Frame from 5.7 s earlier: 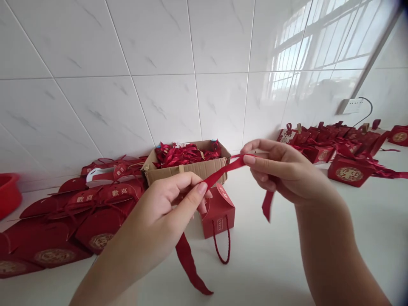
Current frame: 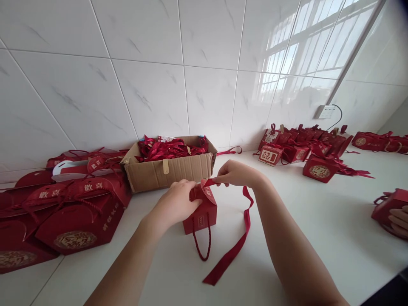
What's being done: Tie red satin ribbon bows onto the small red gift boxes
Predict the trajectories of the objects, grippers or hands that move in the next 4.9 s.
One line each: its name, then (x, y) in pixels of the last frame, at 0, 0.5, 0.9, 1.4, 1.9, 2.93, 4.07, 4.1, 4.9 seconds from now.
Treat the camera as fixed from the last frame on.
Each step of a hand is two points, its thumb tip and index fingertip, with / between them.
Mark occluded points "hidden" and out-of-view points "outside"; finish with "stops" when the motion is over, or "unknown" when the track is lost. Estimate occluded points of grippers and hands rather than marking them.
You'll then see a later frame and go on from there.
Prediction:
red satin ribbon: (247, 225) (247, 226) (246, 228) (236, 224) (235, 224) (236, 228) (174, 189) (173, 189) (196, 192)
left hand: (203, 198)/(202, 189) (207, 193)/(202, 199) (203, 185)/(199, 189) (198, 200)/(189, 203) (175, 202)/(177, 196) (174, 203)/(177, 193) (97, 170)/(97, 169) (90, 167)/(89, 165) (179, 201)/(179, 203)
right hand: (212, 182)/(222, 188) (209, 192)/(221, 197) (208, 184)/(203, 181) (211, 162)/(210, 166) (194, 178)/(196, 182) (191, 194)/(192, 200) (227, 206)/(219, 197) (227, 209)/(219, 198) (220, 207)/(217, 197)

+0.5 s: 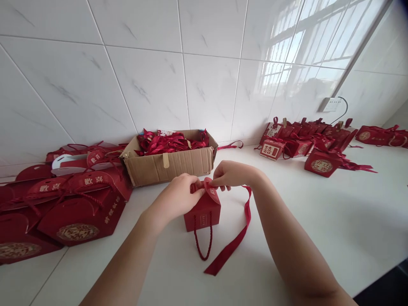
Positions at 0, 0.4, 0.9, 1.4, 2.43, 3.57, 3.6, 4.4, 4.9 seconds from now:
red satin ribbon: (247, 219) (247, 221) (238, 218) (236, 218) (237, 222) (174, 183) (173, 183) (196, 186) (196, 188)
left hand: (208, 187)/(202, 193) (203, 179)/(200, 183) (198, 194)/(189, 197) (175, 196)/(177, 190) (174, 197)/(177, 187) (93, 163)/(93, 162) (86, 161)/(85, 159) (179, 195)/(179, 197) (178, 189)/(168, 194)
right hand: (210, 186)/(222, 191) (208, 178)/(203, 175) (211, 155)/(211, 159) (194, 171)/(197, 176) (191, 188)/(192, 194) (227, 200)/(220, 191) (227, 203)/(219, 192) (221, 201)/(217, 191) (221, 189)/(236, 191)

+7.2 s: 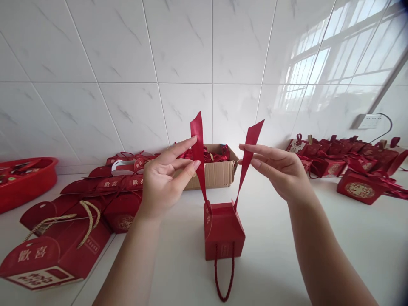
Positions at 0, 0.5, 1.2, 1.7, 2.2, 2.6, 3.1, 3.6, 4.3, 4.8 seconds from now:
red satin ribbon: (221, 207) (221, 206) (226, 210) (225, 208) (225, 208) (225, 208) (224, 207) (225, 209) (229, 174) (226, 183)
small red gift box with red cord handle: (224, 232) (222, 232) (228, 240) stops
left hand: (199, 164)/(193, 139) (202, 166)/(198, 141) (202, 166)/(197, 138) (203, 167)/(198, 140) (206, 167)/(200, 139) (205, 167)/(200, 141) (204, 166)/(200, 139) (210, 164)/(209, 151) (230, 174)/(218, 149) (224, 170)/(218, 157)
right hand: (254, 162)/(246, 147) (258, 161)/(249, 144) (261, 159)/(254, 143) (260, 159)/(252, 145) (259, 160)/(251, 145) (260, 159)/(252, 145) (260, 156)/(254, 144) (255, 153)/(255, 139) (238, 168)/(229, 166) (237, 179)/(225, 180)

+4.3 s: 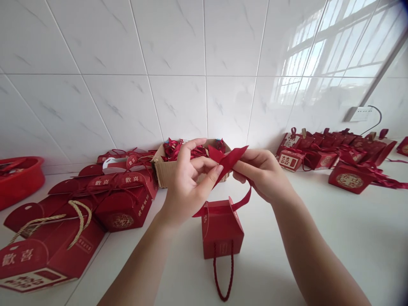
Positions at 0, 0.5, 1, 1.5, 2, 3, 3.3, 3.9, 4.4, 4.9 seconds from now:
red satin ribbon: (222, 168) (218, 178) (216, 170) (221, 168) (220, 215) (220, 216) (221, 217) (223, 217) (226, 223) (230, 213)
small red gift box with red cord handle: (222, 230) (222, 230) (222, 230) (223, 244) (221, 230) (223, 234) (222, 232) (223, 232) (225, 237) (228, 242)
left hand: (223, 168)/(210, 143) (217, 165)/(211, 151) (206, 156)/(207, 150) (200, 167)/(198, 155) (154, 228)/(154, 227) (216, 221)/(211, 207) (216, 220)/(204, 212) (211, 214)/(196, 223) (214, 222)/(198, 226) (226, 205)/(227, 208)
right hand: (231, 162)/(222, 161) (230, 174)/(217, 175) (233, 169)/(215, 171) (248, 168)/(238, 163) (279, 215)/(276, 221) (228, 223)/(223, 206) (232, 216)/(238, 213) (240, 215)/(255, 219) (253, 214)/(252, 220) (239, 216)/(231, 204)

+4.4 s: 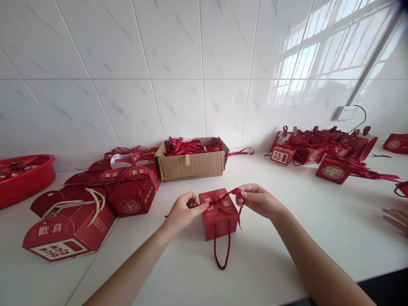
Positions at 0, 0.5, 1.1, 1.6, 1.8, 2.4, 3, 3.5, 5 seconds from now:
red satin ribbon: (219, 201) (222, 193) (219, 195) (216, 195) (217, 194) (216, 194) (218, 196) (217, 198) (216, 200)
small red gift box with red cord handle: (219, 215) (221, 217) (219, 215) (219, 218) (217, 219) (216, 221) (217, 220) (217, 219) (215, 227)
left hand: (209, 202)/(196, 206) (219, 188)/(219, 190) (207, 202)/(199, 209) (219, 185)/(211, 195) (224, 175)/(224, 176) (213, 194)/(209, 197) (218, 200)/(213, 203) (217, 199)/(214, 202) (216, 206)/(217, 208)
right hand: (240, 193)/(240, 199) (228, 194)/(223, 187) (223, 194)/(221, 199) (220, 200)/(218, 205) (218, 203)/(222, 211) (218, 198)/(217, 203) (219, 198)/(228, 195) (220, 202)/(216, 199) (219, 206)/(213, 211)

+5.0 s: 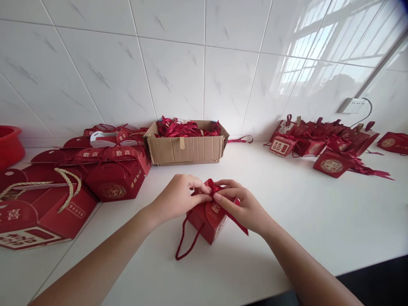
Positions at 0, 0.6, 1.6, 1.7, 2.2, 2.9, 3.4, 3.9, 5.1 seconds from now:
red satin ribbon: (212, 190) (215, 199) (205, 207) (204, 207) (202, 208) (206, 203) (202, 208) (206, 205) (215, 208)
left hand: (212, 196)/(212, 198) (208, 201)/(211, 203) (198, 199)/(202, 201) (197, 202)/(201, 201) (198, 203)/(200, 205) (210, 194)/(205, 201) (209, 196)/(210, 190) (215, 191)/(208, 195) (220, 213)/(216, 200)
right hand: (216, 196)/(208, 201) (216, 187)/(214, 188) (227, 209)/(203, 217) (226, 209)/(203, 217) (227, 209)/(204, 219) (226, 209)/(205, 218) (226, 207)/(205, 215) (225, 197)/(222, 196) (230, 194)/(232, 190)

